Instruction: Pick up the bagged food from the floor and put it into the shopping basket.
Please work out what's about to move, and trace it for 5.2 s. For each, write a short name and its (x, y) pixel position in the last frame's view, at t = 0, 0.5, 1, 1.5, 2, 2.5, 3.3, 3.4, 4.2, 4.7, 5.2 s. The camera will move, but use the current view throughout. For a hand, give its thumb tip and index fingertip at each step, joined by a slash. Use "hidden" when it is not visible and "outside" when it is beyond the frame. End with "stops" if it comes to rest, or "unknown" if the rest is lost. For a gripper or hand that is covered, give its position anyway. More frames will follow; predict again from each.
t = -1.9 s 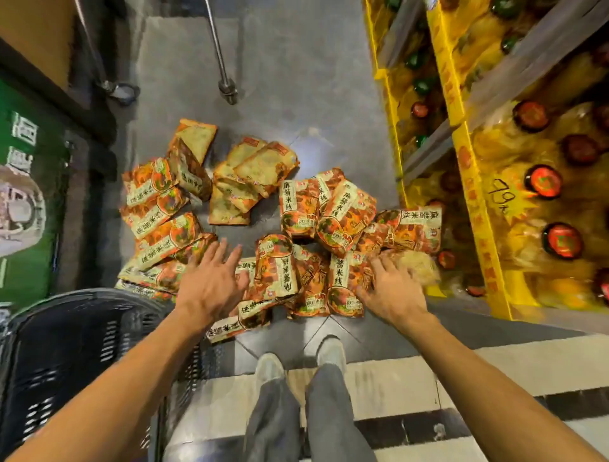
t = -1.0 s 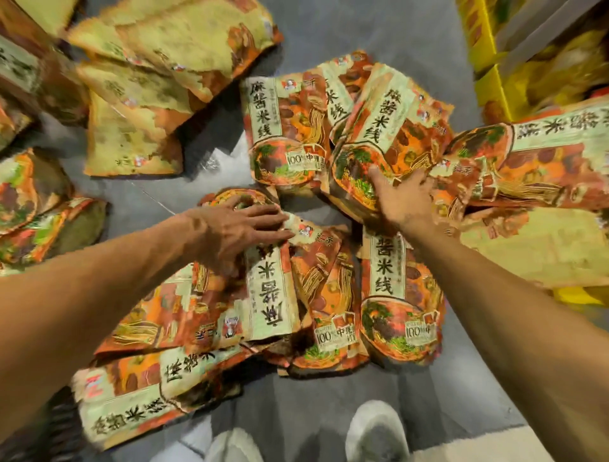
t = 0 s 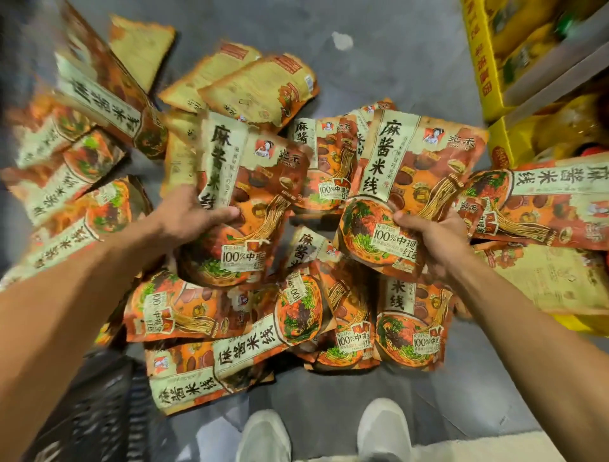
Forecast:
orange rice noodle bag: (243, 202) hidden hidden outside outside outside outside outside outside outside hidden
orange rice noodle bag: (409, 192) hidden hidden hidden outside (2, 452) (1, 458) outside stops

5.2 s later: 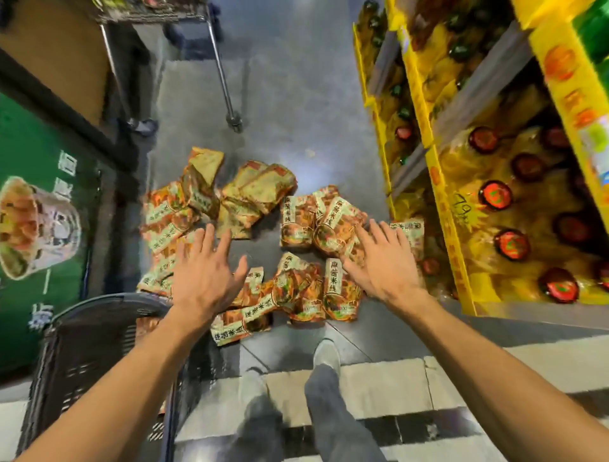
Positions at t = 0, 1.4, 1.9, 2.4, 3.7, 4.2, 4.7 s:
orange rice noodle bag: (338, 227) (340, 228) (323, 227) (290, 225) (62, 441) (112, 420) (149, 398)
orange rice noodle bag: (343, 289) (341, 293) (360, 281) (361, 247) (93, 339) (134, 345) (163, 340)
left hand: (249, 255)/(229, 228) (333, 244)/(328, 235) (326, 245)/(318, 233) (288, 246)/(282, 237) (85, 444)/(81, 443) (129, 416)/(121, 421) (162, 397)/(156, 403)
right hand: (346, 258)/(363, 234) (343, 293)/(354, 294) (357, 285)/(362, 284) (355, 251)/(361, 248) (81, 348)/(89, 344) (123, 355)/(133, 343) (147, 354)/(173, 331)

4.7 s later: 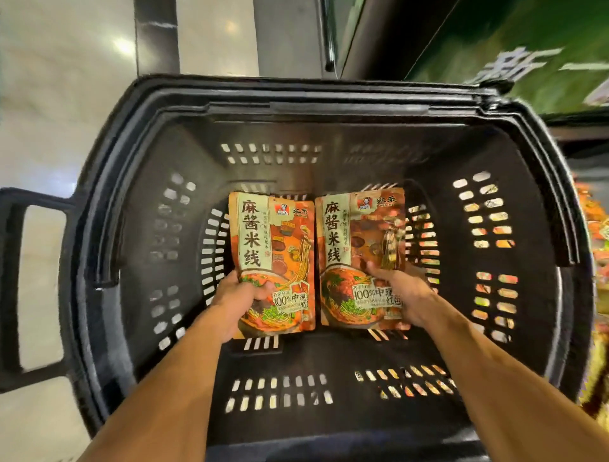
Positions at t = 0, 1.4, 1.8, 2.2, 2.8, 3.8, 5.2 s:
orange rice noodle bag: (362, 259) (350, 261) stops
right hand: (362, 265)/(373, 271) outside unknown

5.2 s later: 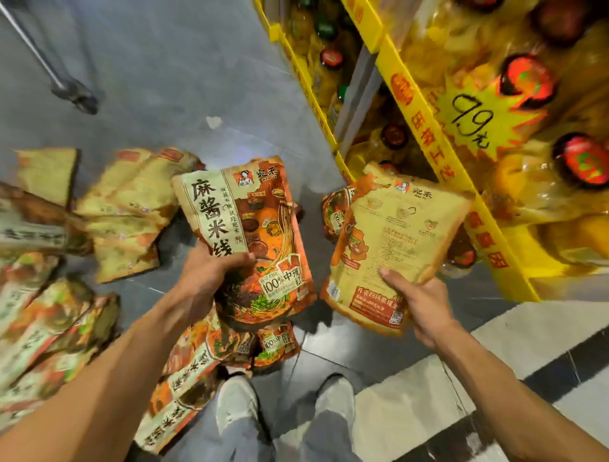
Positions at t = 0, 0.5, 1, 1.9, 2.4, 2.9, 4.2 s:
orange rice noodle bag: (249, 240) hidden hidden hidden outside outside hidden
rice noodle bag with yellow back: (396, 250) hidden hidden hidden outside outside outside

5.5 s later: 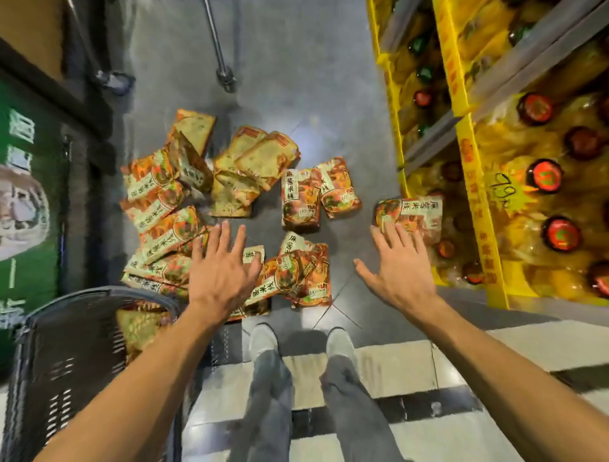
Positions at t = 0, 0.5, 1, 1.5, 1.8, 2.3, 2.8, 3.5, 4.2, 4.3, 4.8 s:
orange rice noodle bag: (274, 279) (274, 279) (274, 279) (267, 283) (262, 293) (260, 313) (240, 306) (98, 423) (170, 379) (174, 377) (169, 375)
orange rice noodle bag: (299, 252) (299, 252) (299, 252) (297, 260) (290, 262) (307, 264) (277, 239) (101, 331) (157, 329) (163, 322) (169, 324)
left hand: (261, 254)/(244, 224) (279, 286)/(263, 278) (275, 273)/(282, 281) (267, 280)/(268, 281) (260, 293)/(261, 291) (254, 311)/(254, 310) (227, 314)/(228, 309) (76, 442)/(73, 437) (142, 399)/(147, 396) (144, 397)/(150, 395) (135, 393)/(135, 398)
right hand: (355, 263)/(374, 236) (320, 284)/(334, 270) (301, 265)/(325, 254) (299, 264)/(309, 259) (289, 270)/(295, 267) (304, 265)/(306, 262) (262, 241)/(267, 232) (64, 349)/(71, 344) (116, 353)/(131, 339) (123, 349)/(142, 331) (135, 332)/(139, 325)

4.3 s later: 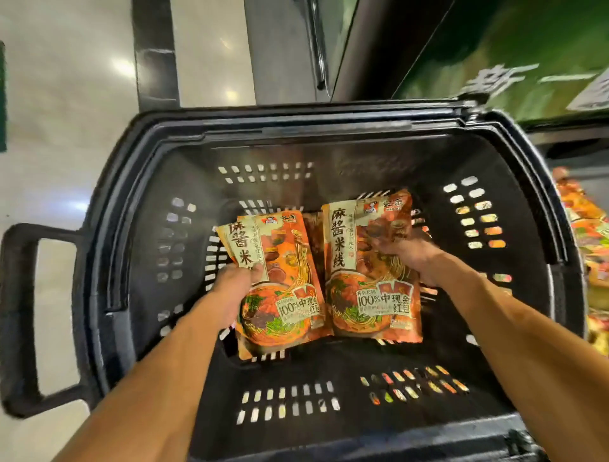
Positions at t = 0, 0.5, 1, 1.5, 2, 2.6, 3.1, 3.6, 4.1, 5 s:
orange rice noodle bag: (371, 269) (359, 270) (352, 264) (352, 264) (352, 264) hidden hidden hidden hidden hidden
orange rice noodle bag: (482, 403) (482, 403) (482, 403) (482, 403) (482, 403) (482, 403) (438, 354) (448, 373) (526, 443) outside
left hand: (263, 266)/(261, 268) (271, 252)/(260, 248) (265, 254)/(235, 248) (344, 218)/(320, 153) outside (505, 453)/(506, 400) (426, 359)/(465, 331) (443, 380)/(448, 358) (518, 455)/(519, 429) outside
right hand: (361, 241)/(371, 251) (379, 248)/(381, 245) (379, 247)/(400, 244) (451, 267)/(481, 220) outside outside outside outside outside outside

